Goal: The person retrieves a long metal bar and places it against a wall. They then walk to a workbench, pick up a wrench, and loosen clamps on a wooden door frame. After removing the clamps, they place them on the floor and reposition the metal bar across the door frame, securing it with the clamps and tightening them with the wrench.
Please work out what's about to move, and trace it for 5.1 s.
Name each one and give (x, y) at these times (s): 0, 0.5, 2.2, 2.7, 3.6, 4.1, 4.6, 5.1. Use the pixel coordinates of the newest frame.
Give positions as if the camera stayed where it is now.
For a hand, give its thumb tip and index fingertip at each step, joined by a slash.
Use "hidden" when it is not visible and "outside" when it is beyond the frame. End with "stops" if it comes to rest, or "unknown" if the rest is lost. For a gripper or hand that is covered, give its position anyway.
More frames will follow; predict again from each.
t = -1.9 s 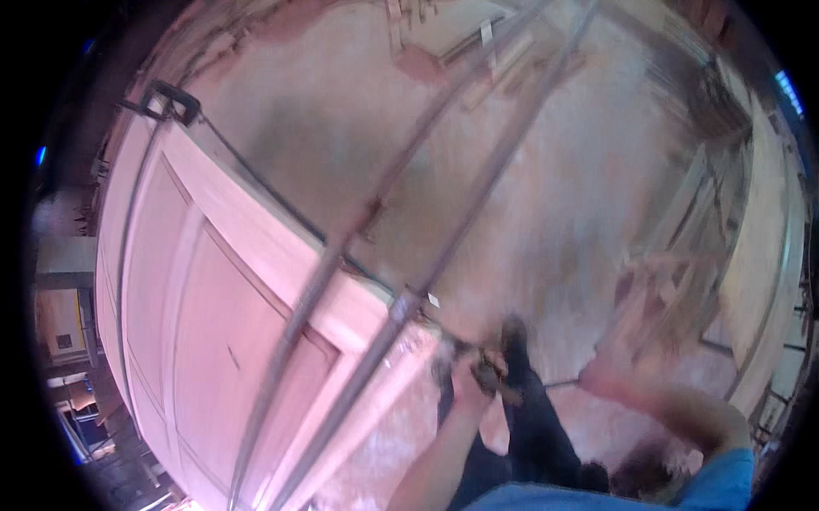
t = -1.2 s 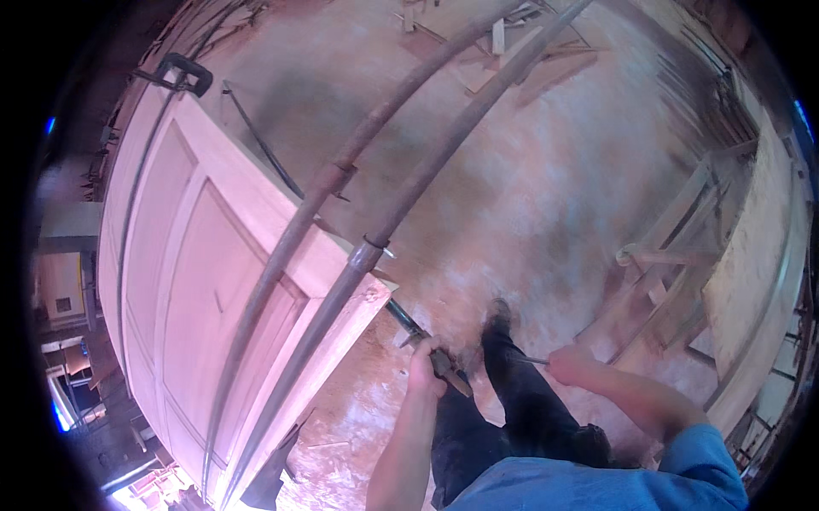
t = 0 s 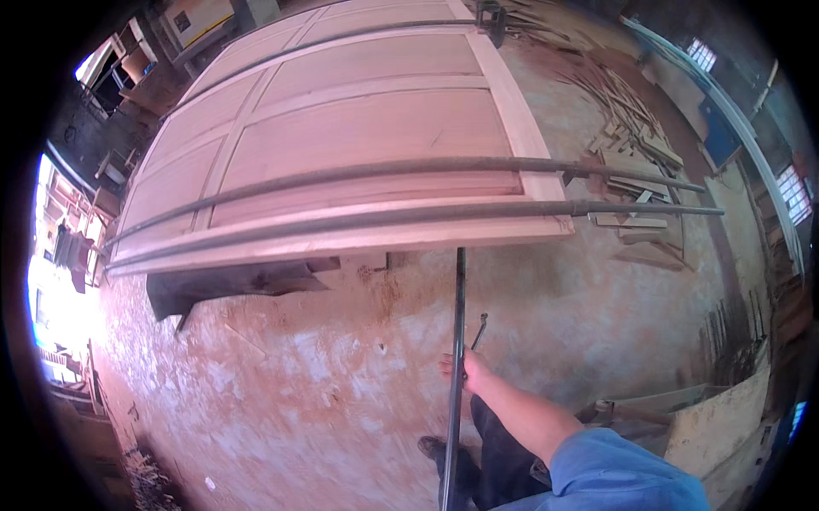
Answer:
long dark steel pipe clamp: (457, 358) (440, 364) (468, 379) (522, 378) (444, 216) (428, 212) (469, 245) (458, 292)
metal ring wrench: (479, 336) (434, 461) (452, 419) (494, 426) (409, 238) (371, 149) (557, 95) (547, 118)
left hand: outside outside outside (202, 473)/(202, 471) (143, 240)/(146, 235) (171, 215)/(173, 211) (172, 214)/(172, 212) (149, 219)/(148, 219)
right hand: (460, 347)/(451, 355) (415, 466)/(409, 479) (437, 415)/(421, 418) (487, 413)/(463, 410) (373, 168)/(349, 163) (384, 149)/(367, 151) (543, 135)/(530, 159) (571, 154)/(578, 160)

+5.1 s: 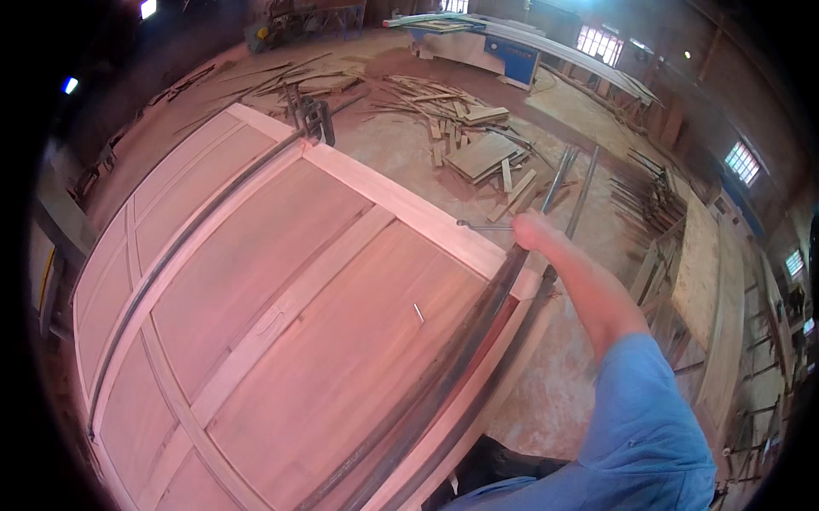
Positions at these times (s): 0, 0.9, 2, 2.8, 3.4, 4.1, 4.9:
long dark steel pipe clamp: (454, 368) (441, 352) outside stops
metal ring wrench: (494, 227) (422, 350) (448, 274) (314, 398) stops
left hand: outside outside outside/(256, 504) outside outside unknown
right hand: (514, 235)/(520, 233) (442, 343)/(446, 336) (471, 273)/(468, 262) (332, 405)/(327, 391) outside outside outside

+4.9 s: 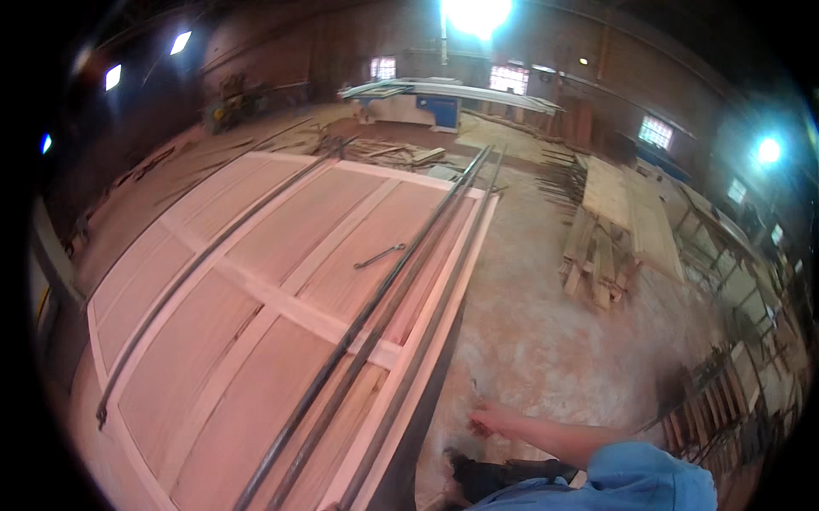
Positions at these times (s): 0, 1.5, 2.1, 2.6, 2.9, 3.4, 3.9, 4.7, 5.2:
metal ring wrench: (379, 257) (334, 265) outside hidden hidden hidden hidden hidden hidden
rusty pipe clamp with crank handle: (412, 370) (394, 415) outside outside outside outside outside outside outside
left hand: outside/(335, 505) (361, 490)/(354, 484) outside unknown
right hand: (467, 412)/(465, 419) (356, 270)/(356, 271) outside outside outside outside outside outside outside

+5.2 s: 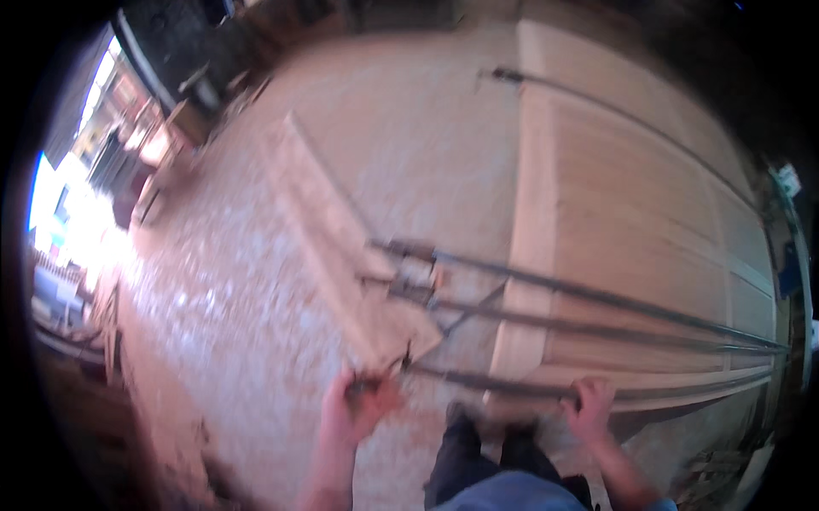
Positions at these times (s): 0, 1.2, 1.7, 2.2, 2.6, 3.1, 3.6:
metal ring wrench: (365, 381) (427, 403) hidden hidden hidden (740, 447) (774, 421)
rusty pipe clamp with crank handle: (576, 393) (588, 398) (614, 394) (734, 398) (734, 398) (777, 379) (765, 374)
left hand: (352, 374)/(387, 372) (442, 395)/(446, 380) (472, 391)/(475, 374) (610, 437)/(616, 417) (710, 465)/(723, 450) (761, 409)/(768, 400) (763, 381)/(764, 375)
right hand: (569, 407)/(580, 389) (571, 409)/(585, 388) (579, 408)/(589, 392) (656, 459)/(653, 452) (691, 473)/(688, 464) (736, 457)/(730, 458) (772, 420)/(770, 421)

